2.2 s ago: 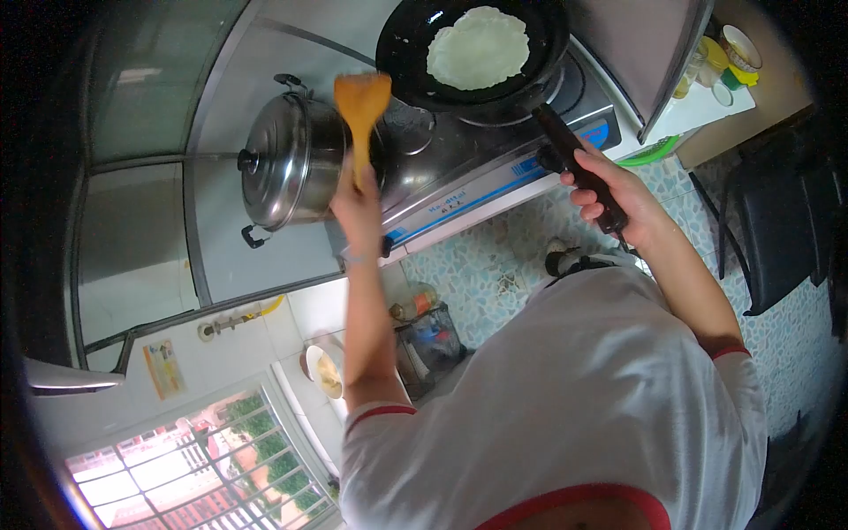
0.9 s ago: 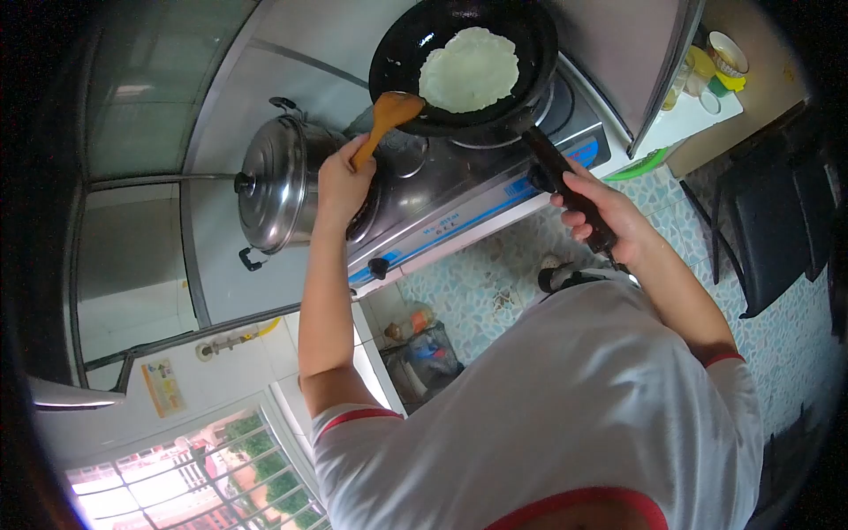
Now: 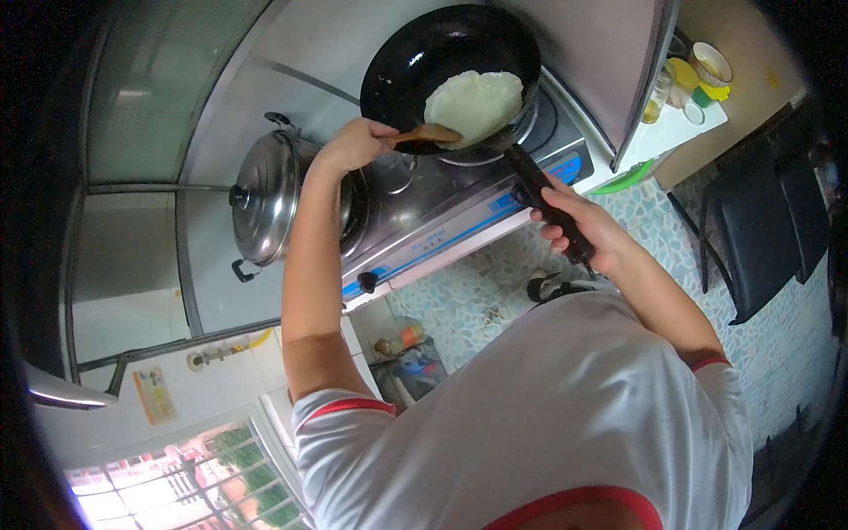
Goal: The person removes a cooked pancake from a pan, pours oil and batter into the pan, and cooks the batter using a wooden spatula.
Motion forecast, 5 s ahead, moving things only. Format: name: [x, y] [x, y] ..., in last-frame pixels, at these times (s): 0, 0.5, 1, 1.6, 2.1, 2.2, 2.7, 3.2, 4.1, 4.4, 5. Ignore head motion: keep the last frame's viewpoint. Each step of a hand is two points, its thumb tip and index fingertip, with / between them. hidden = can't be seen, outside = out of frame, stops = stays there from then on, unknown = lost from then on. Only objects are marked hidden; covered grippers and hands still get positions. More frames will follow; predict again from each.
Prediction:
wooden spatula: [419, 134] [446, 85] [399, 116] [449, 111] [422, 71] [453, 77] [403, 129] [455, 76] [424, 125] [423, 134] [427, 107]
pale round pancake: [474, 106] [445, 81] [454, 105] [458, 107] [440, 85] [438, 84] [458, 101] [468, 89] [465, 75] stops
left hand: [391, 141]/[396, 130] [439, 99]/[434, 94] [381, 120]/[381, 115] [421, 119]/[424, 111] [412, 89]/[411, 85] [437, 89]/[435, 85] [377, 134]/[379, 128] [443, 92]/[439, 85] [400, 138]/[399, 137] [395, 151]/[395, 153] [410, 135]/[409, 128]

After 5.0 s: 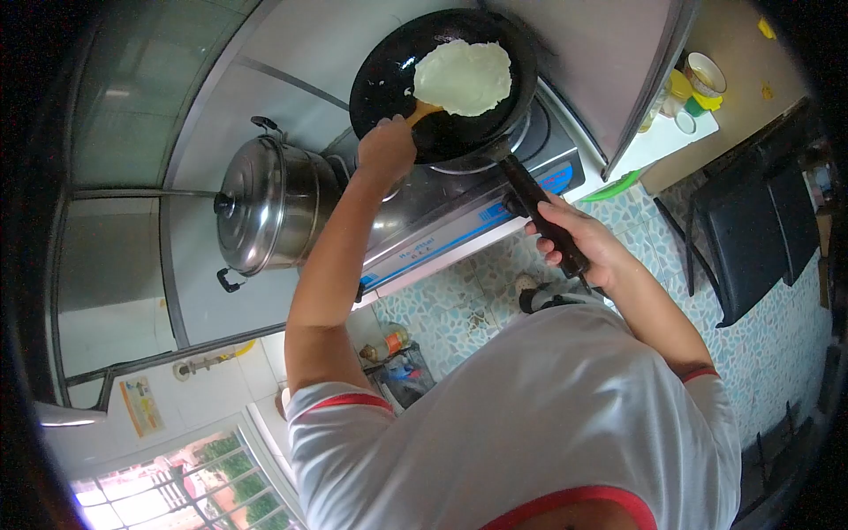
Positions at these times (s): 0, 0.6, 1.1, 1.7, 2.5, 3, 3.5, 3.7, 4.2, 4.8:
wooden spatula: [419, 114] [439, 83] [423, 89] [430, 109] [408, 128] [429, 124] [402, 151] [402, 176] [418, 234] [388, 276]
pale round pancake: [462, 77] [471, 47] [442, 69] [465, 108] [451, 102] stops
left hand: [401, 143]/[400, 135] [436, 95]/[430, 94] [386, 107]/[386, 103] [405, 129]/[413, 122] [382, 143]/[390, 133] [405, 133]/[408, 128] [380, 198]/[409, 192] [398, 225]/[420, 215] [443, 274]/[453, 276] [416, 312]/[421, 312]
right hand: [545, 205]/[528, 193] [544, 206]/[528, 191] [542, 206]/[527, 198] [544, 206]/[528, 196] [541, 207]/[528, 196] [541, 207]/[530, 208] [574, 210]/[550, 219] [561, 213]/[541, 224] [536, 181]/[511, 192] [528, 172]/[515, 191]

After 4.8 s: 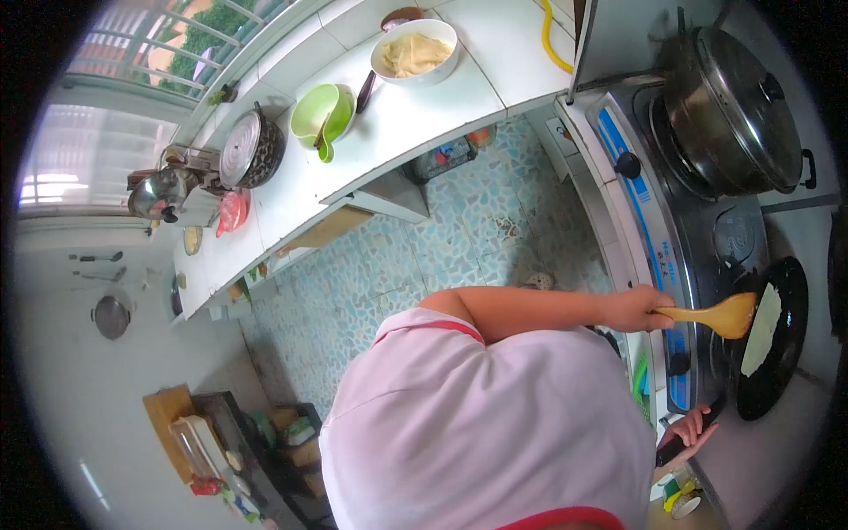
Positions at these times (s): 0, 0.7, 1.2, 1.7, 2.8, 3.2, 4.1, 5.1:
wooden spatula: [710, 315] [687, 332] [678, 372] [692, 361] [709, 352] [712, 354] [761, 377] [779, 338]
left hand: [669, 328]/[661, 323] [649, 362]/[640, 362] [628, 400]/[623, 399] [650, 394]/[656, 386] [666, 376]/[675, 359] [668, 377]/[676, 358] [760, 371]/[760, 359] [778, 332]/[778, 321]
right hand: [715, 423]/[709, 410] [652, 428]/[646, 430] [599, 447]/[602, 439] [654, 492]/[660, 490] unknown

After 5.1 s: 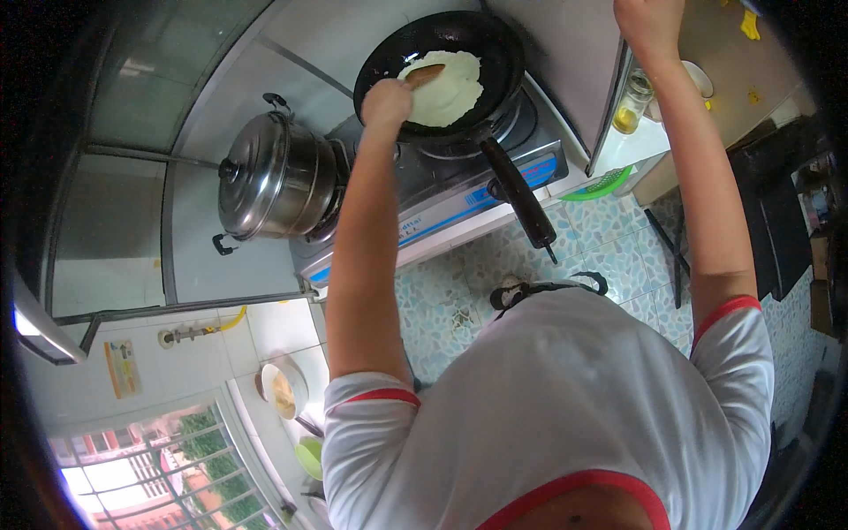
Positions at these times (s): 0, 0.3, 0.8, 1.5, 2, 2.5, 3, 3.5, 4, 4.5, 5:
wooden spatula: [417, 77] [464, 77] [395, 109] [429, 117] [415, 97] [415, 105] [426, 102] [426, 72] [426, 114] [421, 78] [418, 107]
pale round pancake: [443, 87] [460, 85] [444, 98] [447, 107] [439, 100] [467, 100] [448, 85] [452, 88] [453, 103] [446, 95] [455, 103]
left hand: [407, 86]/[404, 87] [451, 87]/[447, 90] [381, 114]/[376, 113] [404, 122]/[403, 118] [399, 100]/[398, 100] [391, 113]/[396, 107] [406, 112]/[404, 110] [414, 85]/[413, 87] [397, 122]/[403, 117] [407, 93]/[407, 91] [396, 114]/[398, 107]

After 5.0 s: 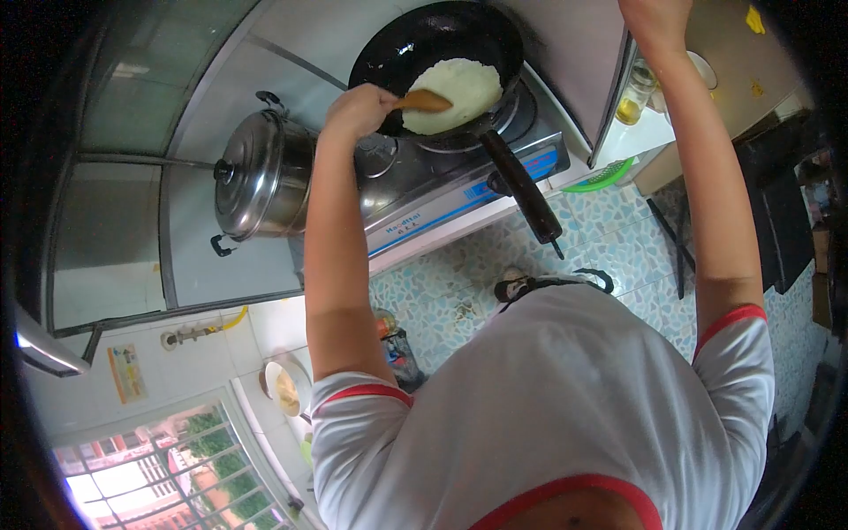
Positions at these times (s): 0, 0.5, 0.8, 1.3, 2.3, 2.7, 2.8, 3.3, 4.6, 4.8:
wooden spatula: [413, 101] [398, 112] [376, 96] [464, 84] [393, 84] [413, 61] [435, 49] [413, 113] [450, 81] [405, 120]
pale round pancake: [452, 95] [447, 94] [442, 90] [464, 87] [448, 87] [447, 71] [448, 71] [446, 95] [460, 88] [456, 89]
left hand: [391, 108]/[393, 101] [372, 128]/[376, 122] [360, 100]/[360, 99] [437, 91]/[441, 85] [376, 101]/[375, 98] [404, 72]/[400, 71] [421, 66]/[417, 68] [391, 118]/[396, 114] [426, 88]/[426, 82] [382, 119]/[386, 116]

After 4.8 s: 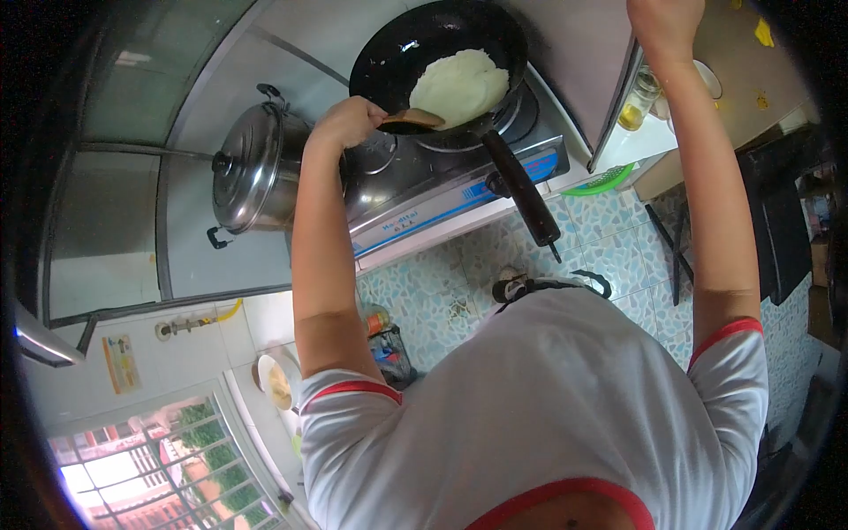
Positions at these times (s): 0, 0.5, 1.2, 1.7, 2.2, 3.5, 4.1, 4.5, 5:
wooden spatula: [405, 118] [401, 95] [455, 82] [400, 113] [414, 92] [406, 104] [448, 85] [406, 95] [455, 78]
left hand: [382, 116]/[386, 113] [381, 108]/[382, 105] [429, 89]/[433, 86] [377, 116]/[382, 114] [397, 102]/[397, 100] [384, 121]/[386, 119] [429, 93]/[430, 92] [389, 104]/[387, 104] [431, 86]/[432, 85]

